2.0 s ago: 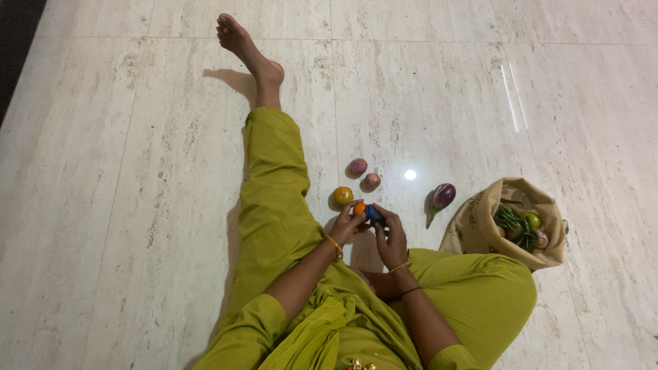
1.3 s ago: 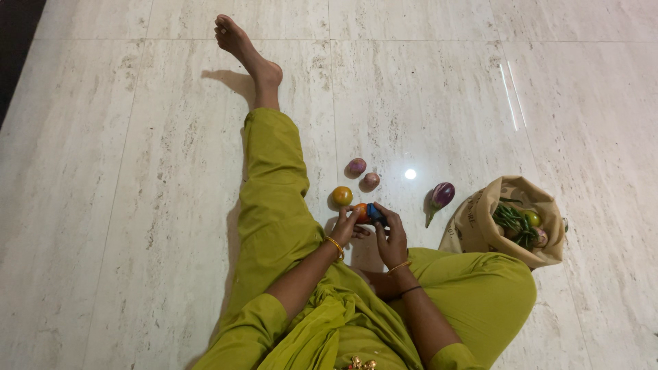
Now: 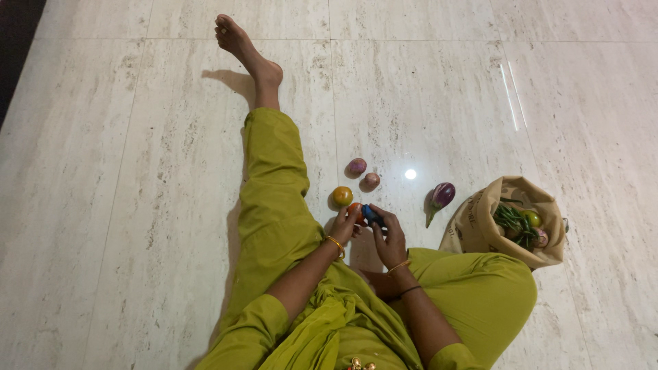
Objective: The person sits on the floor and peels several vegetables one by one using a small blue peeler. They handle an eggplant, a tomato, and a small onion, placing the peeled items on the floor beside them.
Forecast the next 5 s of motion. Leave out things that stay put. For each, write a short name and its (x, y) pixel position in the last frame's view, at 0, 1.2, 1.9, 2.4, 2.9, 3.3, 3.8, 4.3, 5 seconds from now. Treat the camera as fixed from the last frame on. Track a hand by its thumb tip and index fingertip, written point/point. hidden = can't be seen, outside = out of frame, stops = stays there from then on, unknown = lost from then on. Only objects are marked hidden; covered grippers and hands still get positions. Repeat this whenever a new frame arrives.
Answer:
small red tomato: (356, 212) (365, 223) (359, 216) (368, 221) (362, 216) (359, 218) (368, 225) stops
left hand: (357, 207)/(358, 211) (362, 213)/(365, 219) (367, 215)/(365, 216) (371, 222)/(371, 219) (362, 212)/(360, 217) (363, 213)/(362, 210) (372, 223)/(364, 218) (371, 222)/(359, 215) (373, 222)/(372, 221)

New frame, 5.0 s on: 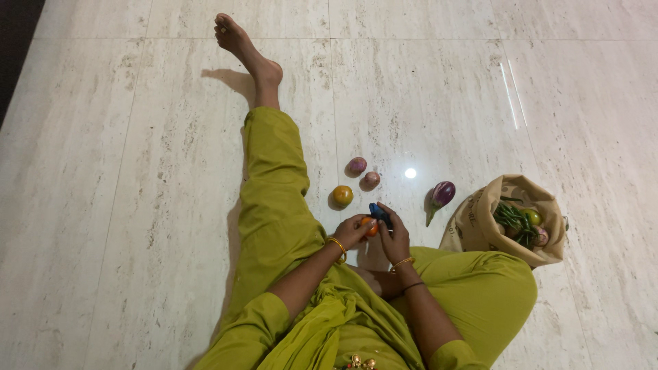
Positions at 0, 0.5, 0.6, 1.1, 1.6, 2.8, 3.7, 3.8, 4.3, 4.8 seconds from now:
small red tomato: (368, 225) (358, 215) (367, 222) (356, 212) (362, 215) (363, 220) (355, 211) (355, 211) (359, 214) (365, 220)
left hand: (374, 221)/(373, 220) (355, 207)/(359, 208) (365, 216)/(366, 215) (358, 209)/(358, 207) (370, 224)/(360, 209) (368, 218)/(355, 218) (363, 215)/(353, 206) (363, 214)/(354, 205) (366, 216)/(362, 206) (367, 220)/(364, 216)

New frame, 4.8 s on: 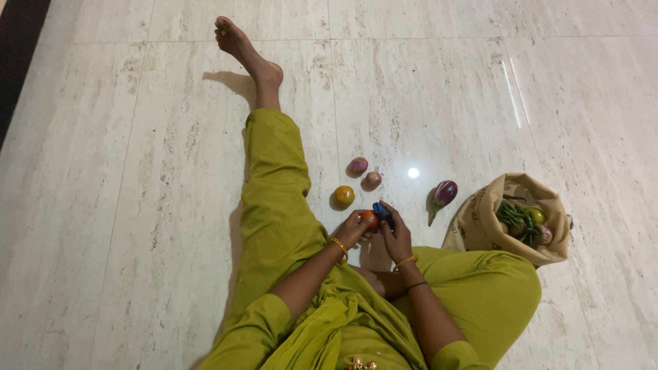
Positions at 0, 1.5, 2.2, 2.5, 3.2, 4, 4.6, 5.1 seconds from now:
small blue peeler: (380, 211) (378, 212) (425, 208) (406, 210) (417, 209) (422, 211) (405, 220) (381, 215)
small red tomato: (368, 219) (359, 210) (353, 206) stops
yellow-green tomato: (536, 216) (536, 216) (536, 216) (536, 216) (538, 212) (541, 207) (368, 203) (366, 213)
left hand: (370, 219)/(367, 215) (358, 225)/(367, 212) (437, 187)/(450, 169) (497, 226)/(505, 204) (530, 228)/(541, 221) (538, 222)/(537, 198) (360, 187)/(369, 195) (360, 209)/(368, 203)
right hand: (382, 223)/(382, 202) (379, 222)/(379, 200) (424, 215)/(424, 203) (413, 217)/(405, 206) (423, 218)/(417, 198) (428, 223)/(421, 207) (410, 228)/(405, 211) (379, 224)/(382, 202)

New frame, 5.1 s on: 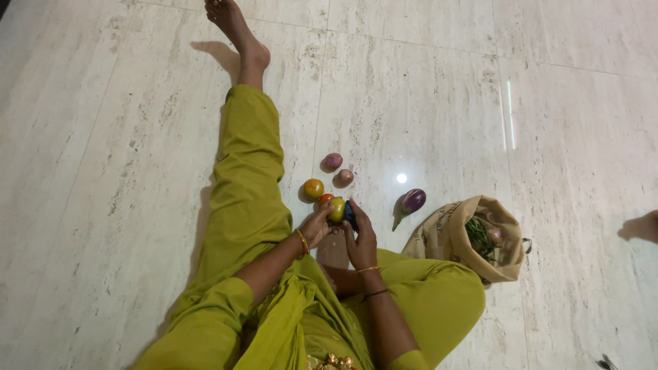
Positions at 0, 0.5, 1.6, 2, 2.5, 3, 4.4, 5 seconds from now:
small blue peeler: (350, 213) (338, 215) (326, 207) (336, 199) (335, 199) (332, 201) (338, 205) (339, 203)
yellow-green tomato: (336, 209) (331, 203) (321, 196) (323, 198) (327, 205) (324, 201) (326, 196) (324, 194)
left hand: (332, 205)/(341, 200) (331, 206)/(332, 196) (326, 201)/(325, 192) (329, 199)/(334, 195) (326, 197)/(340, 198) (326, 198)/(333, 195) (330, 201)/(330, 197) (334, 206)/(330, 184)
right hand: (346, 222)/(352, 201) (341, 225)/(342, 205) (332, 216)/(329, 199) (339, 210)/(340, 192) (339, 209)/(339, 190) (338, 209)/(337, 192) (341, 212)/(343, 195) (340, 213)/(343, 197)

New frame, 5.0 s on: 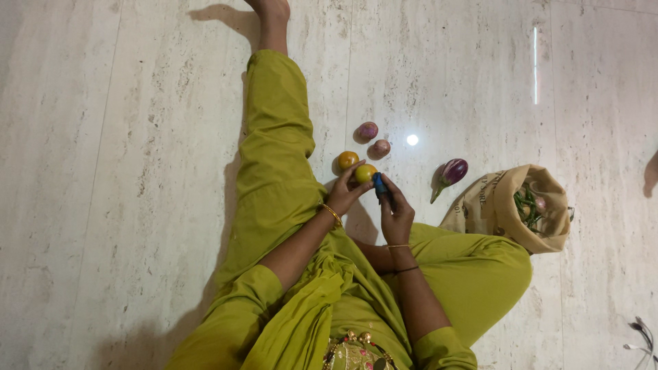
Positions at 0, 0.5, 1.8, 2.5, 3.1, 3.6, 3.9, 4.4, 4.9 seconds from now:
yellow-green tomato: (365, 175) (370, 187) (364, 178) (359, 176) (362, 179) (365, 183) (353, 175) (340, 172) (337, 166)
left hand: (372, 185)/(364, 161) (375, 196)/(364, 174) (371, 191)/(363, 169) (363, 179)/(357, 165) (364, 179)/(356, 169) (369, 182)/(359, 176) (362, 176)/(346, 168) (353, 175)/(334, 162) (354, 162)/(336, 146)

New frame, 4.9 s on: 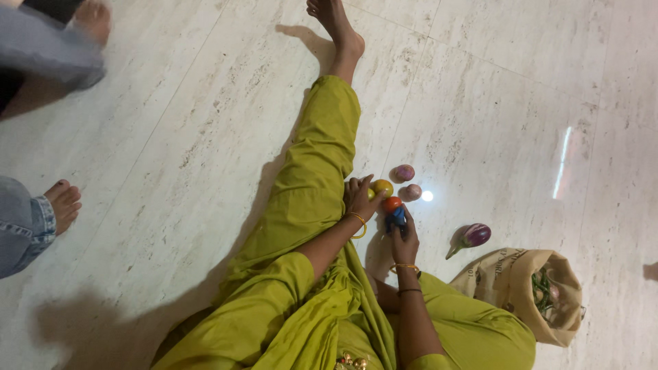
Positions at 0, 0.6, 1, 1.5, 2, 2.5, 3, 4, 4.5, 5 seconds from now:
small blue peeler: (397, 217) (387, 220) (431, 223) (410, 228) (367, 240) (363, 233) (363, 232) (367, 229) (378, 228) (380, 216)
yellow-green tomato: (369, 193) (385, 192) (366, 193) (343, 194) stops
pale pink onion: (558, 287) (558, 287) (558, 287) (558, 287) (558, 287) (558, 287) (558, 287) (546, 262) (540, 249) (336, 208)
left hand: (383, 196)/(371, 177) (385, 202)/(388, 181) (394, 208)/(400, 177) (395, 214)/(399, 201) (406, 221)/(425, 194) (489, 298)/(508, 304) (484, 300)/(502, 301) (518, 298)/(542, 290) (537, 264)/(540, 246) (328, 190)/(338, 200)
right hand: (395, 226)/(404, 207) (386, 231)/(392, 210) (430, 234)/(435, 212) (415, 236)/(414, 218) (376, 244)/(370, 233) (371, 245)/(363, 230) (375, 238)/(366, 222) (377, 237)/(370, 217) (383, 239)/(381, 219) (384, 226)/(382, 206)

